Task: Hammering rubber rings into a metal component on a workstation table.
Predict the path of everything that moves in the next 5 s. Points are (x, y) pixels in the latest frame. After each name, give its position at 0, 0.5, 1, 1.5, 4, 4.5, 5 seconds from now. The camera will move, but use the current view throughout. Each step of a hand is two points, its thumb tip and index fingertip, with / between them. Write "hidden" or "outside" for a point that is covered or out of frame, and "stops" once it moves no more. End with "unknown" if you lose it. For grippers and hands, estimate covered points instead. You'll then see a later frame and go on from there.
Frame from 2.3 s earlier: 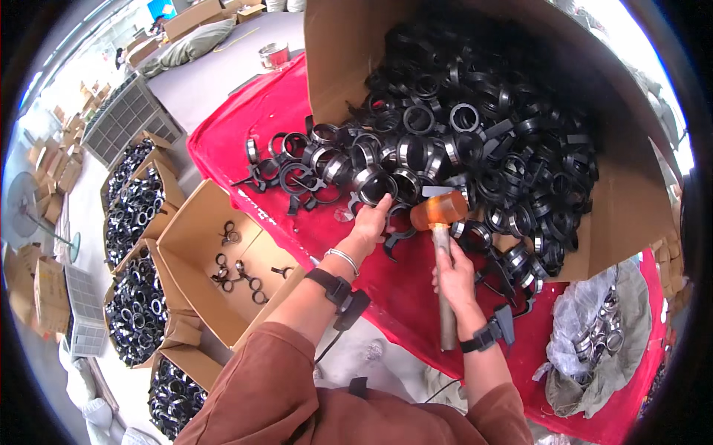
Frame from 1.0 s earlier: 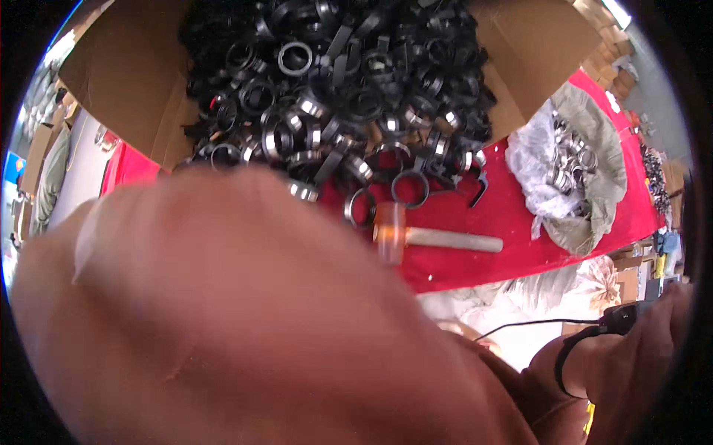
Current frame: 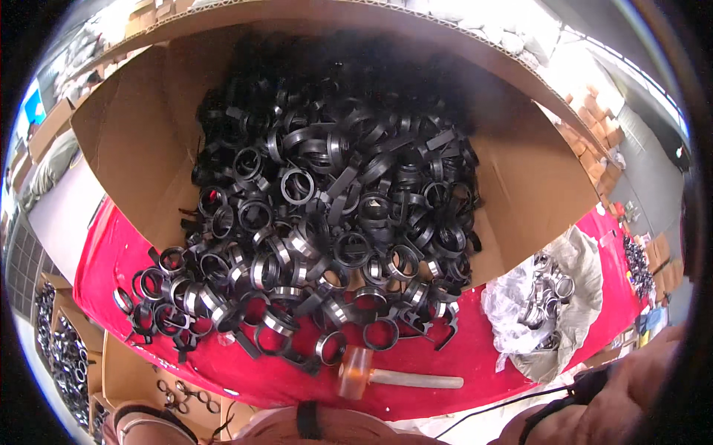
large cardboard box of black rings: (334, 167) (334, 167) (334, 167) (334, 167) (334, 167) (344, 170) (347, 196)
left hand: (292, 398)/(282, 395) (297, 399)/(287, 392) (304, 412)/(297, 402) (300, 440)/(293, 423) (21, 235)/(20, 204) (163, 228)/(159, 218) (156, 240)/(150, 230)
right hand: (540, 378)/(536, 367) (547, 365)/(543, 354) (566, 368)/(565, 358) (581, 377)/(586, 371) unknown

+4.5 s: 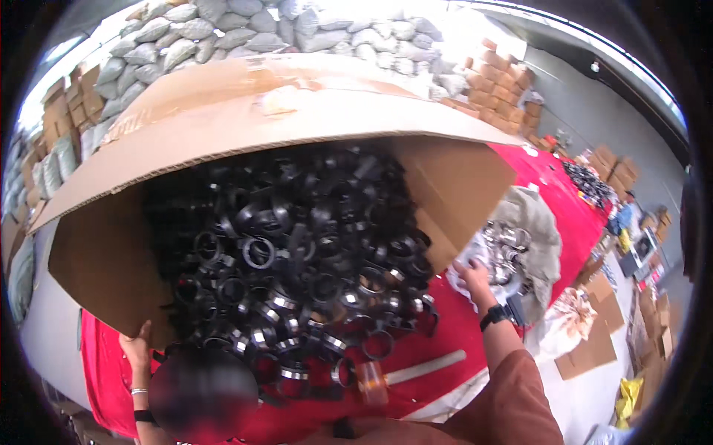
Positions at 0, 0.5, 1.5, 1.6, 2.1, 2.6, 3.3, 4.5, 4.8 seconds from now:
orange mallet with wooden handle: (398, 376) (398, 376) (398, 376) (398, 376) (398, 376) (398, 376) (398, 376) (392, 369) (394, 390)
large cardboard box of black rings: (284, 217) (293, 234) (259, 199) (260, 197) (273, 204) stops
heap of black ring clamps: (301, 350) (301, 350) (301, 350) (301, 350) (301, 350) (262, 350) (248, 322) (275, 311) (275, 311)
left hand: (147, 325)/(139, 316) (143, 338)/(133, 330) (146, 272)/(140, 271) (151, 264)/(144, 264) (138, 342)/(116, 330) (225, 420)/(163, 396) (207, 356)/(181, 333) (264, 404)/(248, 396) (354, 380)/(361, 365)
right hand: (457, 268)/(469, 263) (434, 261)/(436, 256) (410, 228)/(415, 224) (409, 225)/(414, 221) (429, 267)/(432, 258) (351, 417)/(337, 381) (285, 369)/(263, 341) (395, 376)/(396, 363) (401, 394)/(401, 383)

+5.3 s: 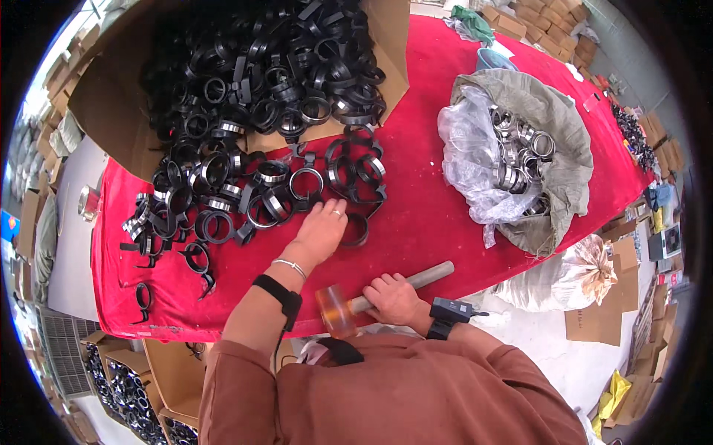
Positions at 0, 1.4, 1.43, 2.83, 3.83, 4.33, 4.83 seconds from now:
orange mallet with wooden handle: (362, 303) (262, 367) (262, 367) (301, 333) (290, 298) (314, 318) (251, 319)
black ring clamp with metal insert: (352, 229) (259, 340) (258, 337) (255, 323) (253, 322) (256, 317) (261, 318)
left hand: (333, 230)/(342, 214) (258, 353)/(264, 350) (258, 351)/(264, 349) (253, 335)/(269, 341) (250, 333)/(260, 337) (259, 331)/(267, 336) (263, 329)/(274, 336)
right hand: (369, 310)/(372, 297) outside/(311, 435) outside/(311, 435) (312, 359)/(290, 339) (290, 348)/(271, 316) (318, 354)/(319, 339) (256, 343)/(230, 324)

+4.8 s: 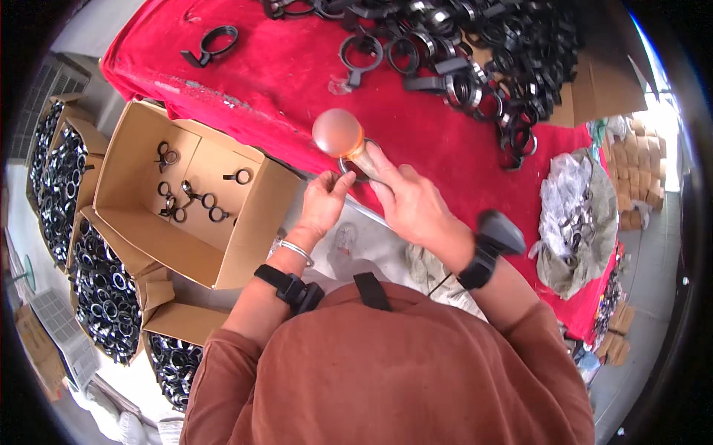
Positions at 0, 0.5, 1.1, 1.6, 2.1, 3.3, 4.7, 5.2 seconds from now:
orange mallet with wooden handle: (359, 156) (406, 146) (451, 198) (400, 213) (419, 179) (445, 195) (454, 198) (371, 147)
black ring clamp with metal insert: (356, 165) (359, 164) (347, 160) (350, 155) (355, 155) hidden (212, 241) (212, 241)
black ring clamp with metal insert: (218, 41) (218, 41) (218, 41) (218, 41) (218, 41) (218, 41) (353, 161) (354, 163)
left hand: (351, 177)/(346, 192) (347, 175)/(341, 189) (345, 175)/(338, 191) (347, 173)/(340, 190) (360, 180)/(333, 188) (198, 147)/(166, 115) (342, 172)/(337, 190) (344, 172)/(338, 194)
right hand: (381, 184)/(376, 142) (409, 164)/(413, 138) (438, 236)/(450, 200) (405, 242)/(415, 208) (422, 218)/(434, 176) (444, 212)/(454, 187) (435, 235)/(447, 197) (385, 183)/(394, 142)

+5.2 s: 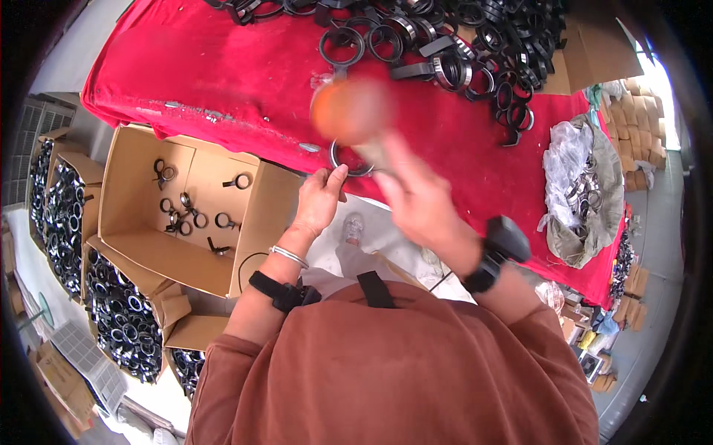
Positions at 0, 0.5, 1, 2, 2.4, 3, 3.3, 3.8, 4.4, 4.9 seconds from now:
orange mallet with wooden handle: (368, 139) (403, 152) (415, 151) (419, 206) (431, 146) (404, 117) (412, 144) (407, 198) (405, 155) (387, 128)
black ring clamp with metal insert: (352, 156) (359, 157) (352, 153) (360, 142) (363, 146) (355, 152) (353, 150) (353, 146) (361, 147) (361, 144)
left hand: (343, 167)/(340, 189) (349, 170)/(340, 190) (335, 160)/(346, 181) (340, 158)/(347, 178) (340, 155)/(347, 180) (335, 158)/(344, 181) (340, 159)/(347, 180) (337, 155)/(347, 173) (369, 178)/(341, 190) (367, 176)/(343, 190)
right hand: (384, 178)/(389, 134) (418, 178)/(429, 140) (421, 181)/(422, 162) (429, 236)/(433, 208) (441, 192)/(442, 150) (418, 157)/(420, 122) (418, 178)/(420, 151) (419, 229)/(425, 196) (421, 203)/(424, 162) (405, 179)/(404, 128)

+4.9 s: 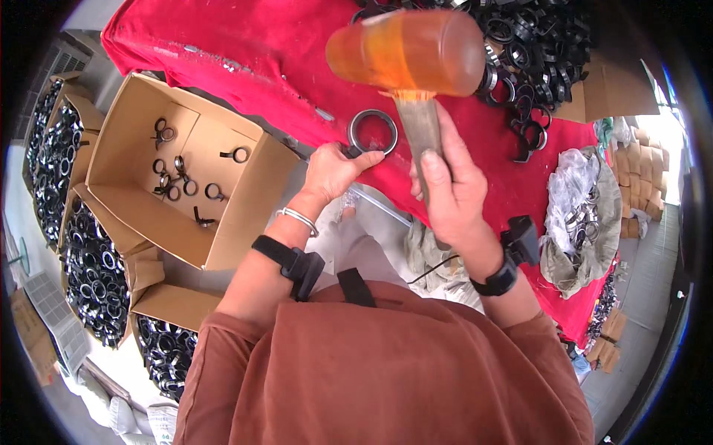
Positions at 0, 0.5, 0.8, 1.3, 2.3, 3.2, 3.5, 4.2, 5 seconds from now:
orange mallet with wooden handle: (416, 100) (456, 174) (449, 171) (465, 170) (458, 160) (419, 77) (423, 135) (478, 182) (447, 130)
black ring clamp with metal insert: (372, 133) (216, 169) (208, 134) stops
black ring clamp with metal insert: (379, 27) (379, 27) (374, 28) (390, 11) (358, 127) (363, 134) (366, 139) (365, 131) (366, 131)
left hand: (378, 156)/(349, 169) (221, 179)/(198, 166) (381, 85)/(389, 59) (361, 16)/(364, 13) (348, 140)/(342, 163) (349, 145)/(345, 161) (350, 143)/(344, 157) (346, 134)/(353, 156) (344, 135)/(349, 156)
right hand: (425, 156)/(432, 104) (459, 206)/(464, 174) (454, 203)/(455, 176) (468, 197)/(467, 175) (454, 206)/(465, 171) (437, 131)/(445, 86) (426, 177)/(446, 137) (463, 217)/(474, 180) (448, 169)/(459, 127)

